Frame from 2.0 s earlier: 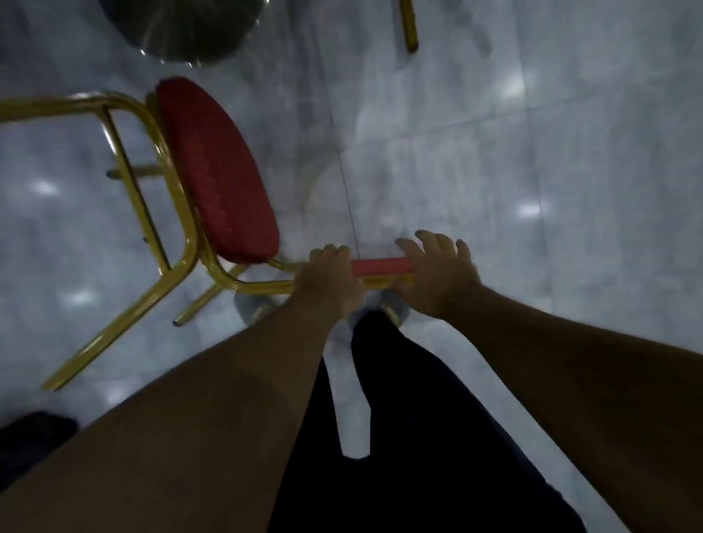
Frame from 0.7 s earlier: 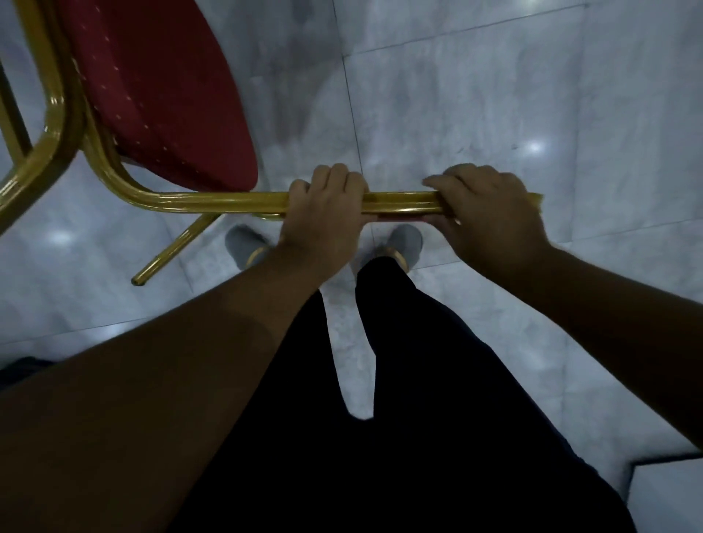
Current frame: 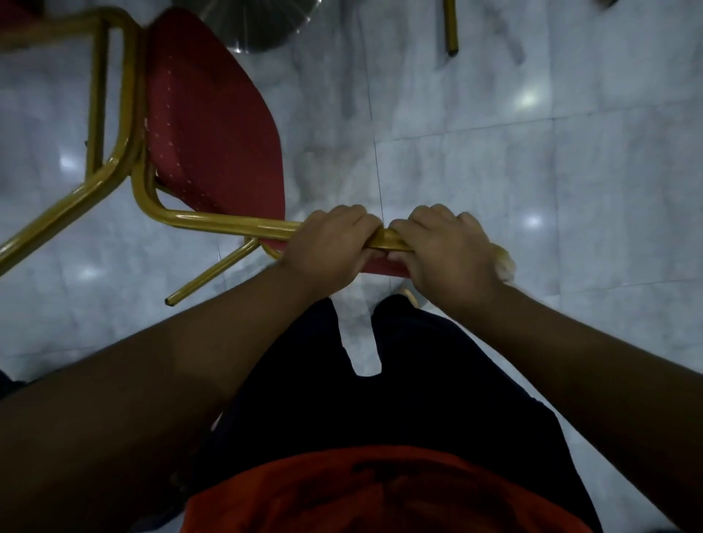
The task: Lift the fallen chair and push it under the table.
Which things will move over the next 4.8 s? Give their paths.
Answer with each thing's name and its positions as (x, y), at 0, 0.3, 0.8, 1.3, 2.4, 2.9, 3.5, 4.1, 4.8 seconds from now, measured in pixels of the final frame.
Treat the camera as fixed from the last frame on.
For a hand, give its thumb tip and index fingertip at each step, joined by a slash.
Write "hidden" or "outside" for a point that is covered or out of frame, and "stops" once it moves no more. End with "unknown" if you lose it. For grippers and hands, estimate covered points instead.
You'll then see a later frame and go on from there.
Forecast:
red chair with gold frame: (209, 176) (151, 170) outside outside outside outside outside outside outside
left hand: (373, 247)/(369, 236) (316, 258)/(317, 242) (261, 271)/(274, 237) outside outside outside outside outside outside
right hand: (397, 254)/(400, 233) (351, 262)/(363, 234) (276, 271)/(294, 244) outside outside/(26, 214) outside/(10, 172) outside/(10, 256) outside outside

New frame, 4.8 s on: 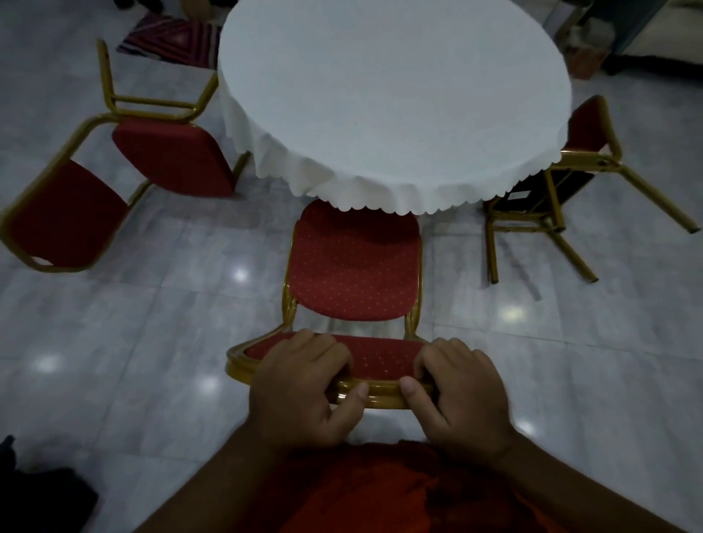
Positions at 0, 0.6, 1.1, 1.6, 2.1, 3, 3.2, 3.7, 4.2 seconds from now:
red chair with gold frame: (354, 295) (357, 275) (369, 271) (319, 265) stops
left hand: (363, 377)/(341, 378) (350, 338)/(329, 340) (339, 322)/(335, 336) (561, 269)/(550, 279) outside outside outside outside outside
right hand: (403, 374)/(421, 381) (392, 343)/(414, 347) (404, 347)/(415, 348) (607, 294)/(598, 285) outside outside outside outside outside

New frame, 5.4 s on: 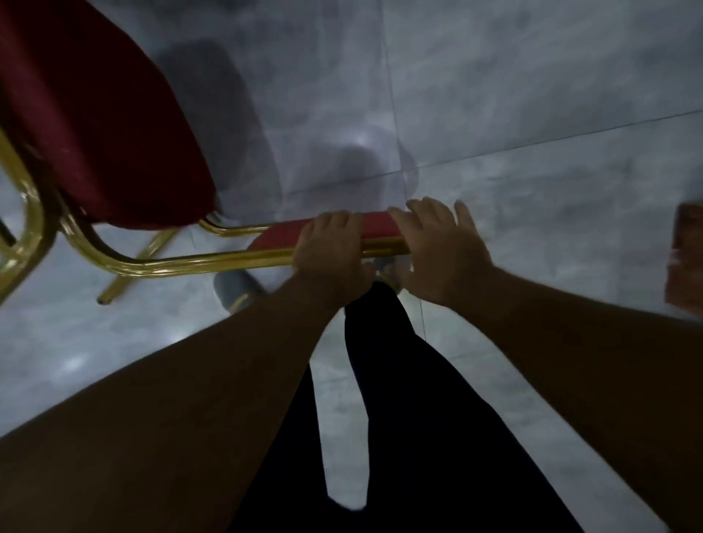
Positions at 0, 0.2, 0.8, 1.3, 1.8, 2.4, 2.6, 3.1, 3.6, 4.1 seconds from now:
red chair with gold frame: (143, 181) (150, 186) (141, 191) outside outside outside outside outside outside outside
left hand: (375, 261)/(358, 217) (385, 259)/(365, 234) (383, 251)/(369, 235) (128, 397)/(121, 345) unknown
right hand: (389, 266)/(399, 211) (396, 265)/(396, 238) (401, 252)/(397, 235) (265, 387)/(274, 305) unknown

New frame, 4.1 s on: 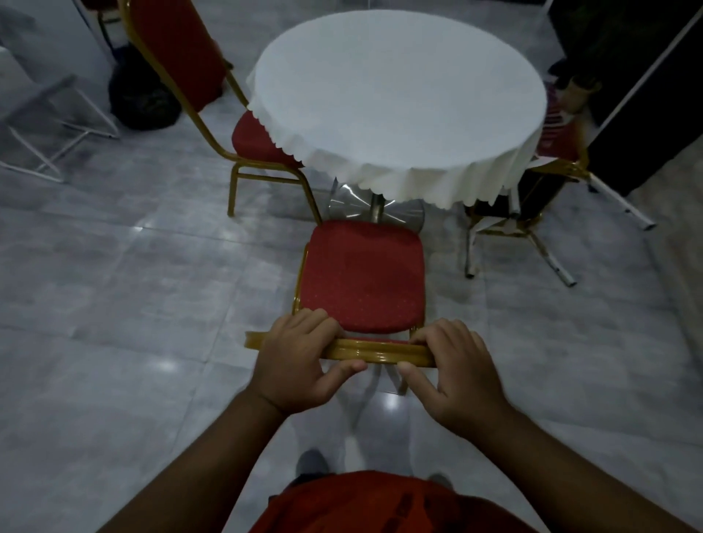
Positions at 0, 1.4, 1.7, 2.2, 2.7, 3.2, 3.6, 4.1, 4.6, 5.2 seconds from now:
red chair with gold frame: (362, 299) (348, 206) (342, 199) (335, 196) (344, 246) stops
left hand: (365, 355)/(335, 346) (337, 235)/(319, 240) (330, 226)/(313, 232) (330, 228)/(317, 229) (462, 200)/(457, 202) (669, 226)/(642, 212) outside outside outside outside/(700, 104)
right hand: (400, 358)/(413, 354) (373, 242)/(386, 252) (364, 232)/(379, 244) (363, 233)/(376, 242) (472, 227)/(484, 227) outside outside outside outside outside

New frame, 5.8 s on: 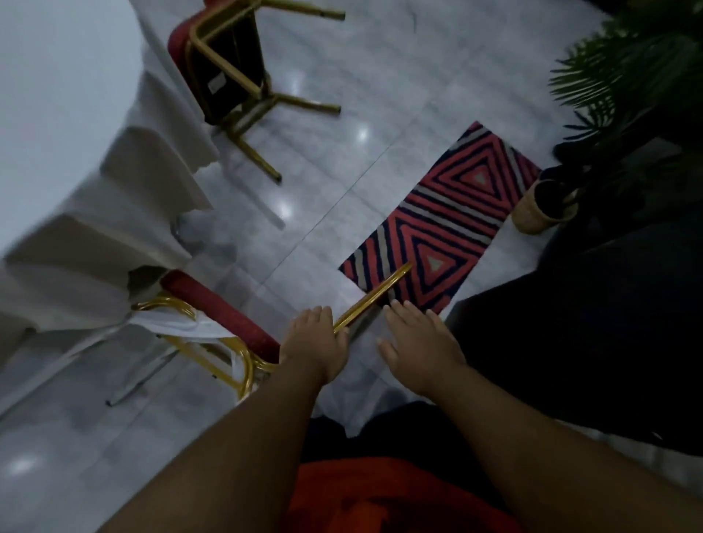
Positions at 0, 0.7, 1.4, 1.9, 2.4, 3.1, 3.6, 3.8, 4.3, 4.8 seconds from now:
red chair with white-wrapped legs: (225, 335) (243, 337) (249, 344) (224, 343) (159, 400) outside outside outside outside (144, 438)
left hand: (345, 326)/(326, 307) (380, 297)/(364, 288) (384, 299)/(373, 292) (373, 312)/(369, 299) (315, 389)/(293, 373) outside outside outside outside outside
right hand: (381, 333)/(388, 298) (402, 287)/(393, 265) (393, 284)/(389, 281) (385, 295)/(374, 289) (364, 348)/(355, 336) (197, 479)/(170, 451) outside outside outside (266, 508)/(285, 448)

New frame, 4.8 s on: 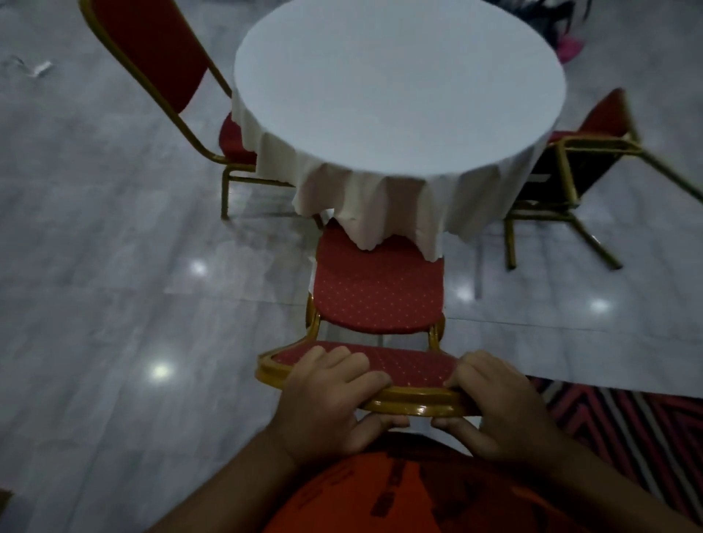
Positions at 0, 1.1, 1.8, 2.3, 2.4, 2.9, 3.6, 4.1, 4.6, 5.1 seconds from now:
red chair with white-wrapped legs: (378, 308) (365, 280) (360, 277) (352, 273) (349, 273) (367, 271) stops
left hand: (408, 410)/(382, 380) (367, 300)/(343, 305) (341, 280)/(321, 287) (392, 247)/(390, 261) (446, 233)/(443, 247) (698, 264)/(657, 261) outside outside outside outside
right hand: (428, 407)/(453, 397) (406, 300)/(427, 305) (383, 278)/(405, 289) (413, 283)/(424, 290) (447, 289)/(452, 297) outside outside outside outside outside

